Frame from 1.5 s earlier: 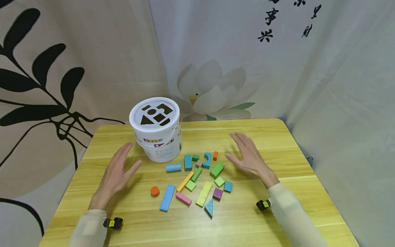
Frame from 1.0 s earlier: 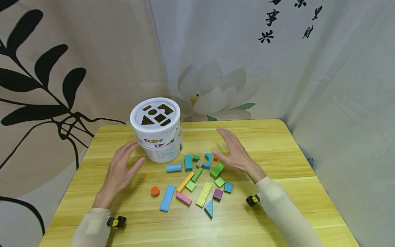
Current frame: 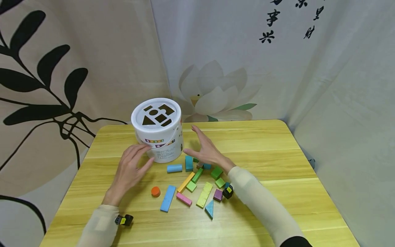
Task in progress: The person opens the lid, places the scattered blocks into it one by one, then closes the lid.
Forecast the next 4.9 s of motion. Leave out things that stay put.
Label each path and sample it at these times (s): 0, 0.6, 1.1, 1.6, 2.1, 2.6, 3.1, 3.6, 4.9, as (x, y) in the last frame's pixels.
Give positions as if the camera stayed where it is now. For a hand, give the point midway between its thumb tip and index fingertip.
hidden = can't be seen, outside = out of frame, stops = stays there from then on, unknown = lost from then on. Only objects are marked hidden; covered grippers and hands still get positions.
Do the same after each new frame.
white shape-sorter lid: (156, 115) (156, 115) (156, 115) (156, 115) (156, 115) (156, 115) (156, 115) (156, 115) (164, 111)
left hand: (150, 154) (152, 153) (153, 152) (150, 147) (148, 135) (148, 122) (151, 113) (147, 113) (158, 103)
right hand: (186, 137) (177, 137) (171, 136) (171, 135) (170, 135) (170, 135) (170, 135) (170, 135) (174, 132)

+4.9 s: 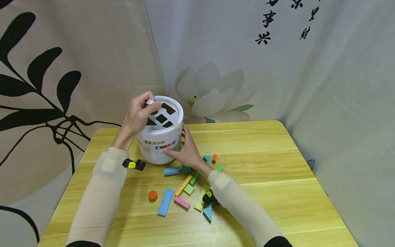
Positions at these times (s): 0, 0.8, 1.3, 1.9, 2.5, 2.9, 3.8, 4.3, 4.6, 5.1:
white toy bucket: (159, 141) (191, 136) (217, 138) (242, 148) (248, 157) stops
white shape-sorter lid: (159, 114) (194, 108) (220, 112) (248, 122) (256, 131) stops
left hand: (153, 106) (189, 100) (223, 103) (252, 115) (262, 122) (264, 125) (257, 139) (247, 152) (242, 161) (237, 167)
right hand: (170, 135) (201, 131) (228, 135) (251, 146) (259, 155) (260, 157) stops

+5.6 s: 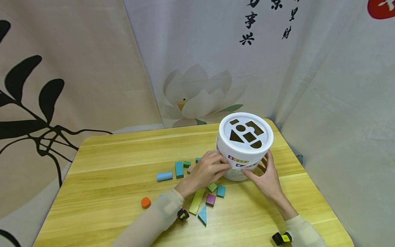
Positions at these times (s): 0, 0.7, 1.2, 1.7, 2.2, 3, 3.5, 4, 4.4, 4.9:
white shape-sorter lid: (246, 132) (246, 132) (246, 132) (246, 133) (245, 133) (247, 127) (242, 122) (200, 115) (155, 123) (110, 138)
left hand: (227, 170) (232, 148) (242, 154) (245, 154) (244, 155) (246, 149) (238, 139) (198, 131) (154, 135) (116, 146)
right hand: (249, 157) (250, 157) (249, 157) (249, 157) (249, 157) (249, 157) (249, 157) (249, 157) (249, 157) (265, 152)

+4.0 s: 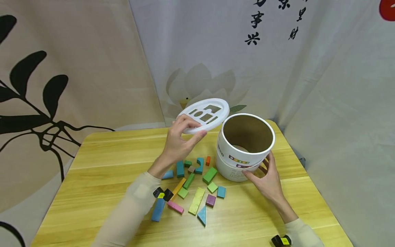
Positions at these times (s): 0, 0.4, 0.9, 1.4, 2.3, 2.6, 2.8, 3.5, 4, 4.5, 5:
white shape-sorter lid: (202, 115) (158, 122) (112, 135) (106, 142) (106, 148) stops
left hand: (200, 131) (156, 133) (118, 144) (114, 151) (114, 159) (115, 160) (115, 160) (116, 156) (129, 158) (145, 179) (147, 195)
right hand: (251, 159) (251, 159) (268, 154) (270, 147) (246, 153) (246, 156) stops

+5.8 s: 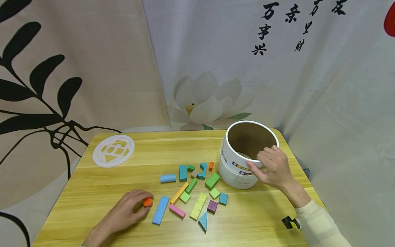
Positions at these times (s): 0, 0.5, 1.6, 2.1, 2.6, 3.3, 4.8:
orange cylinder block: (147, 202) (145, 194) (200, 150) (228, 136) (240, 133) hidden hidden
left hand: (150, 202) (148, 194) (202, 152) (229, 138) (241, 134) (234, 127) (169, 178)

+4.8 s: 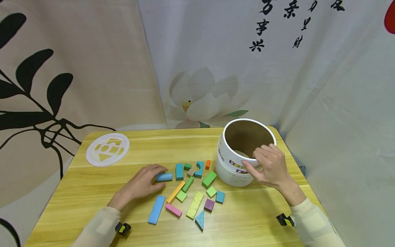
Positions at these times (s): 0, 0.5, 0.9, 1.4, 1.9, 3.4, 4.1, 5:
light blue cylinder block: (164, 177) (164, 177) (163, 177) (162, 166) (183, 147) (242, 130) (241, 151) hidden
left hand: (165, 177) (164, 178) (163, 177) (162, 167) (182, 149) (241, 132) (248, 129) (231, 130)

